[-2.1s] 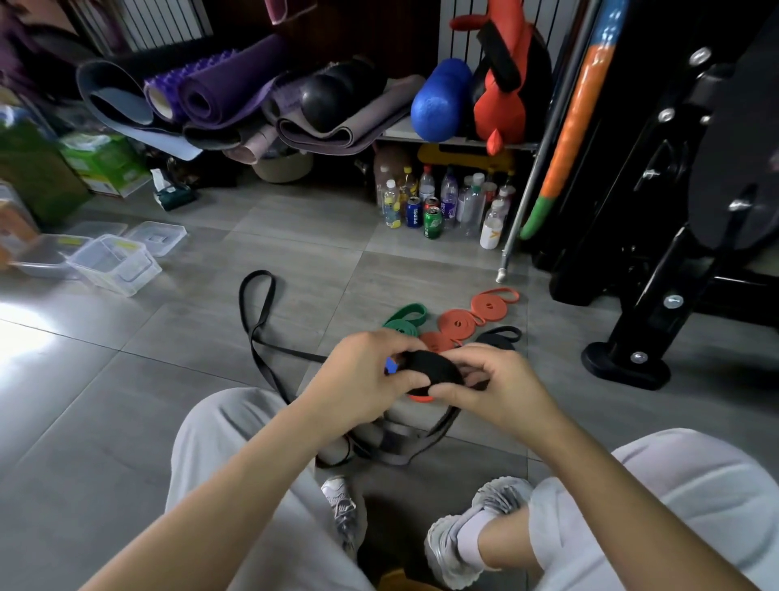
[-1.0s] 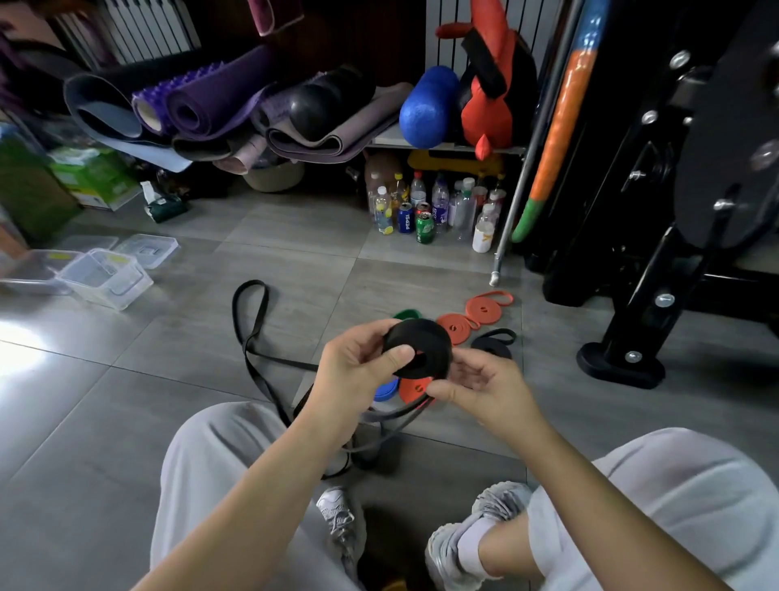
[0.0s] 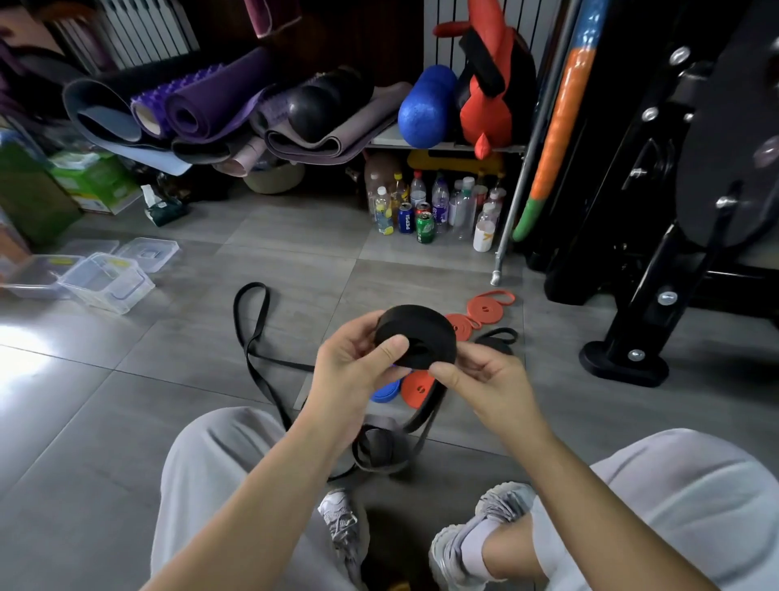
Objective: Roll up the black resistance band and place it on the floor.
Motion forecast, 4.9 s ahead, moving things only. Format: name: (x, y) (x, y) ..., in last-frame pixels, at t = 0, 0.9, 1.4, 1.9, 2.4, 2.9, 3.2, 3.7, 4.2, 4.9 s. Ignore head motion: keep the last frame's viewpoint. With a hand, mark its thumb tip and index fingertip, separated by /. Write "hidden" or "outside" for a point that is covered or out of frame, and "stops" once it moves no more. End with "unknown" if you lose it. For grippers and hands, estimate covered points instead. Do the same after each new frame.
black resistance band: (416, 338) (413, 311) (420, 354) (425, 372) (418, 368) (414, 349) (417, 381) (406, 345) (407, 331) (413, 349)
left hand: (404, 341)/(401, 316) (408, 321)/(396, 283) (414, 352)/(426, 323) (418, 375)/(423, 352) (401, 373)/(413, 341) (401, 357)/(397, 333) (399, 378)/(436, 334) (383, 348)/(386, 302) (387, 342)/(378, 296) (404, 341)/(420, 306)
right hand: (429, 370)/(426, 344) (428, 356)/(427, 326) (425, 366)/(420, 353) (431, 381)/(430, 373) (443, 390)/(436, 365) (441, 377)/(436, 350) (425, 385)/(416, 371) (438, 363)/(437, 333) (441, 363)/(439, 333) (433, 364)/(427, 329)

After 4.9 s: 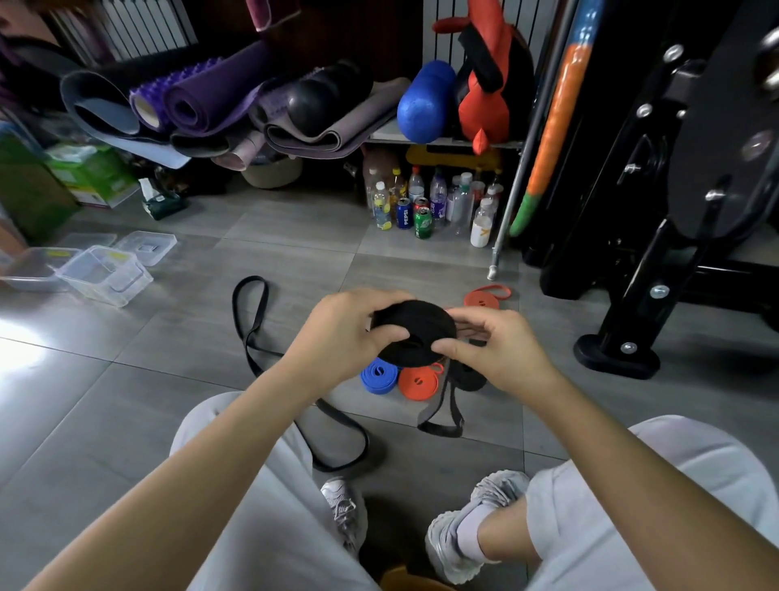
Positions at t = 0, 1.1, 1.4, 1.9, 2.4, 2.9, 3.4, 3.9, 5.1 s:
black resistance band: (413, 333) (420, 360) (426, 348) (428, 326) (433, 362) (420, 314) (421, 313) (425, 339) (428, 339)
left hand: (404, 325)/(420, 291) (419, 349)/(413, 331) (418, 343)/(420, 322) (401, 322)/(406, 301) (428, 353)/(465, 302) (405, 310)/(412, 254) (416, 331)/(409, 265) (423, 337)/(428, 306) (417, 338)/(437, 257)
right hand: (432, 348)/(426, 314) (428, 364)/(416, 342) (445, 365)/(440, 335) (454, 349)/(455, 317) (432, 359)/(435, 339) (466, 330)/(462, 296) (458, 319)/(456, 291) (442, 334)/(443, 299) (436, 344)/(444, 299)

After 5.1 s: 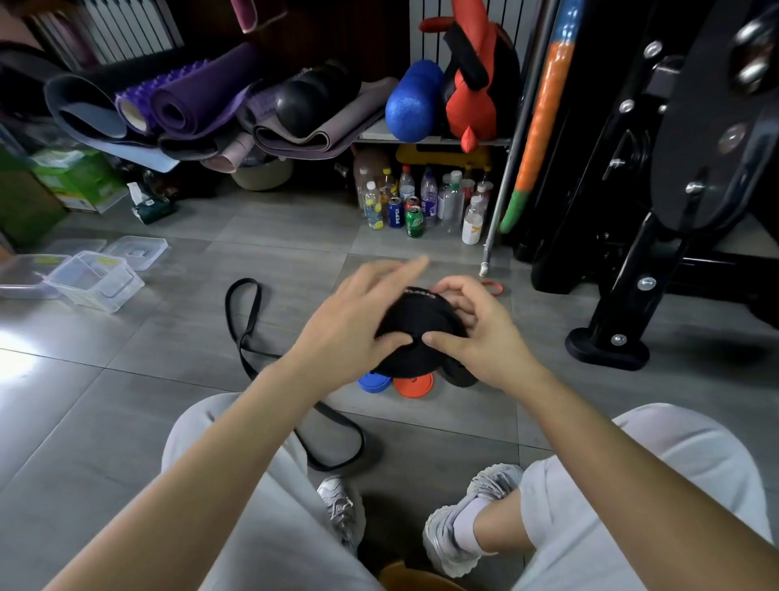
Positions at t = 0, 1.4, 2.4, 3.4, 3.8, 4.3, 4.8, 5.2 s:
black resistance band: (416, 333) (468, 260) (502, 375) (499, 381) stops
black resistance band: (246, 352) (246, 352) (246, 352) (306, 348) (309, 327) (356, 284) (342, 249) (425, 254)
left hand: (406, 333)/(424, 252) (454, 261)/(447, 226) (505, 395)/(494, 386) (365, 425)/(354, 432) (369, 405)/(368, 405) (358, 286)/(361, 281) (328, 139)/(342, 133) (379, 236)/(386, 219)
right hand: (426, 339)/(431, 294) (465, 259)/(493, 236) (502, 371)/(506, 357) (395, 387)/(394, 378) (399, 384)/(397, 377) (371, 278)/(371, 291) (326, 225)/(320, 209) (403, 266)/(403, 243)

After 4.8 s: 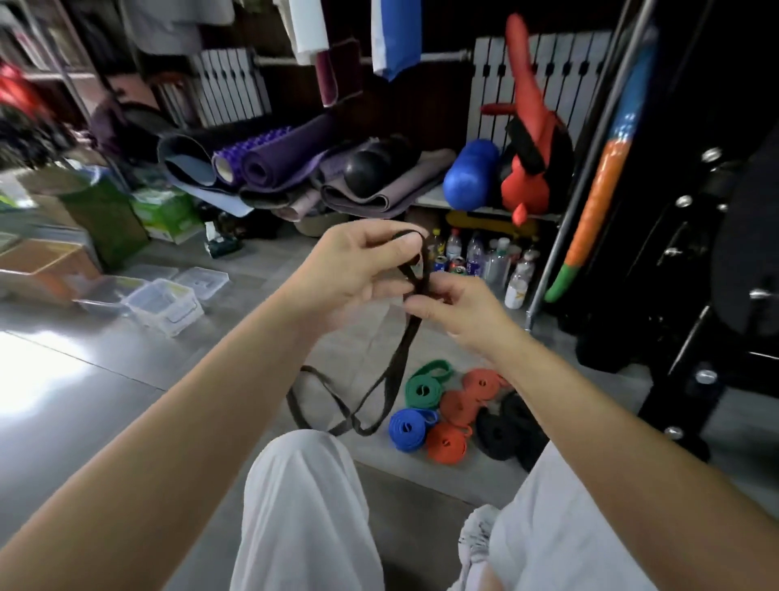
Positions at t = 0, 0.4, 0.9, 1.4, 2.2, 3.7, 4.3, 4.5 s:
black resistance band: (409, 323) (494, 348) (480, 371) (490, 421) (492, 407) (487, 418) (474, 393) (466, 393)
left hand: (421, 243)/(433, 239) (451, 323)/(458, 309) (443, 370)/(454, 358) (459, 417)/(464, 402) (471, 397)/(474, 385) (468, 420)/(468, 393) (462, 392)/(468, 368) (455, 394)/(463, 371)
right hand: (402, 305)/(400, 292) (468, 350)/(471, 331) (479, 392)/(478, 363) (476, 419)/(470, 399) (484, 421)/(483, 393) (471, 419)/(469, 407) (472, 437)/(470, 402) (469, 424)/(464, 392)

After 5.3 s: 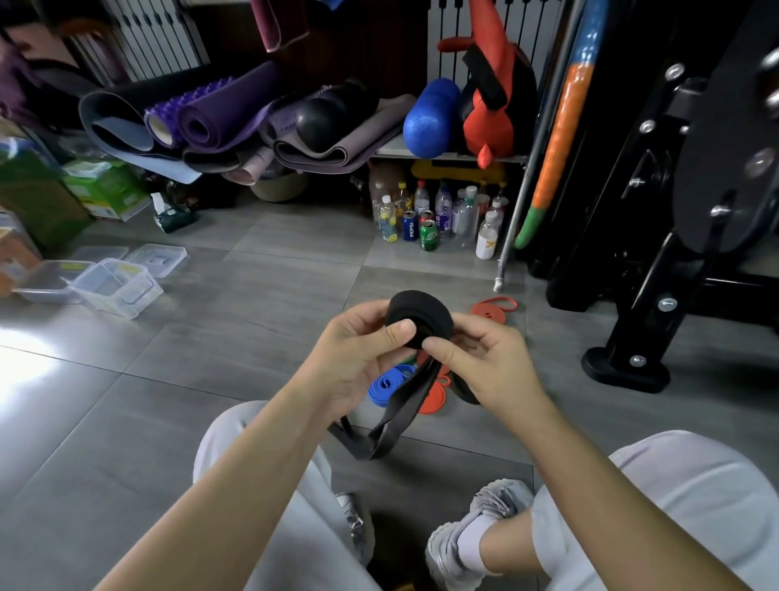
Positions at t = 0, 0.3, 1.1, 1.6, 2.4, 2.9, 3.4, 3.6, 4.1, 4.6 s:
black resistance band: (420, 319) (426, 348) (419, 304) (431, 321) (434, 233) (431, 288) (414, 217) (410, 211) (420, 268) (423, 295)
left hand: (409, 329)/(421, 310) (425, 361)/(432, 330) (414, 318)/(424, 301) (428, 329)/(431, 305) (415, 234)/(427, 222) (435, 294)/(436, 268) (414, 216)/(421, 181) (405, 204)/(408, 178) (410, 255)/(416, 235) (418, 290)/(421, 263)
right hand: (421, 346)/(421, 318) (428, 363)/(429, 350) (421, 331)/(424, 305) (435, 338)/(431, 313) (452, 256)/(453, 229) (430, 300)/(428, 275) (438, 245)/(437, 200) (429, 256)/(432, 222) (434, 288)/(432, 260) (432, 310)/(427, 286)

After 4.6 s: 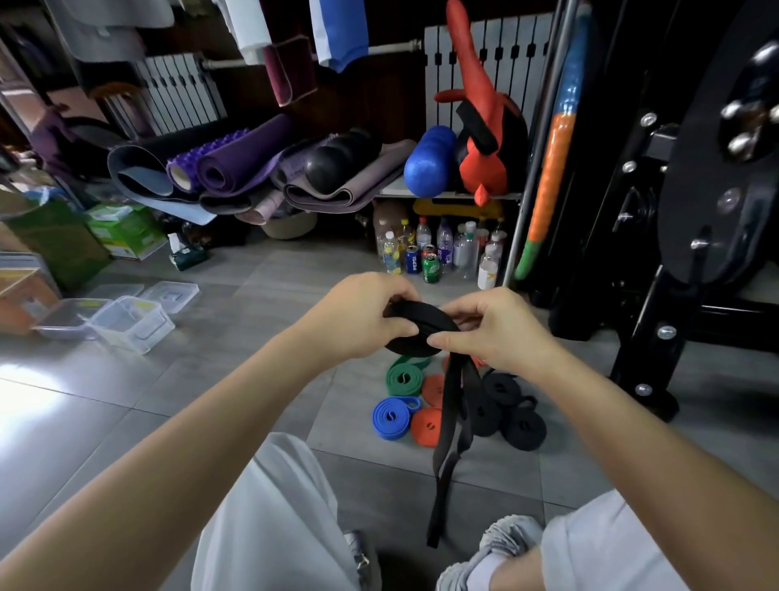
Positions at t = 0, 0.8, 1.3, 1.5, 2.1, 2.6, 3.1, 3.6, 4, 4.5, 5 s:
black resistance band: (420, 328) (411, 325) (420, 332) (419, 350) (391, 323) (287, 239) (253, 262) (228, 281) (308, 326) (362, 373) (371, 373)
left hand: (415, 323)/(418, 298) (397, 320)/(399, 300) (402, 332)/(405, 311) (404, 351)/(409, 324) (385, 327)/(393, 302) (281, 239)/(277, 218) (254, 260)/(250, 243) (231, 277)/(224, 260) (305, 328)/(308, 307) (363, 374)/(367, 356) (373, 373)/(373, 355)
right hand: (429, 341)/(424, 319) (436, 365)/(436, 336) (431, 353)/(431, 321) (425, 361)/(420, 345) (431, 403)/(432, 364) (471, 491)/(474, 479) (518, 444)/(527, 456) (558, 432)/(556, 438) (473, 447)/(498, 419) (383, 390)/(378, 367) (392, 396)/(387, 365)

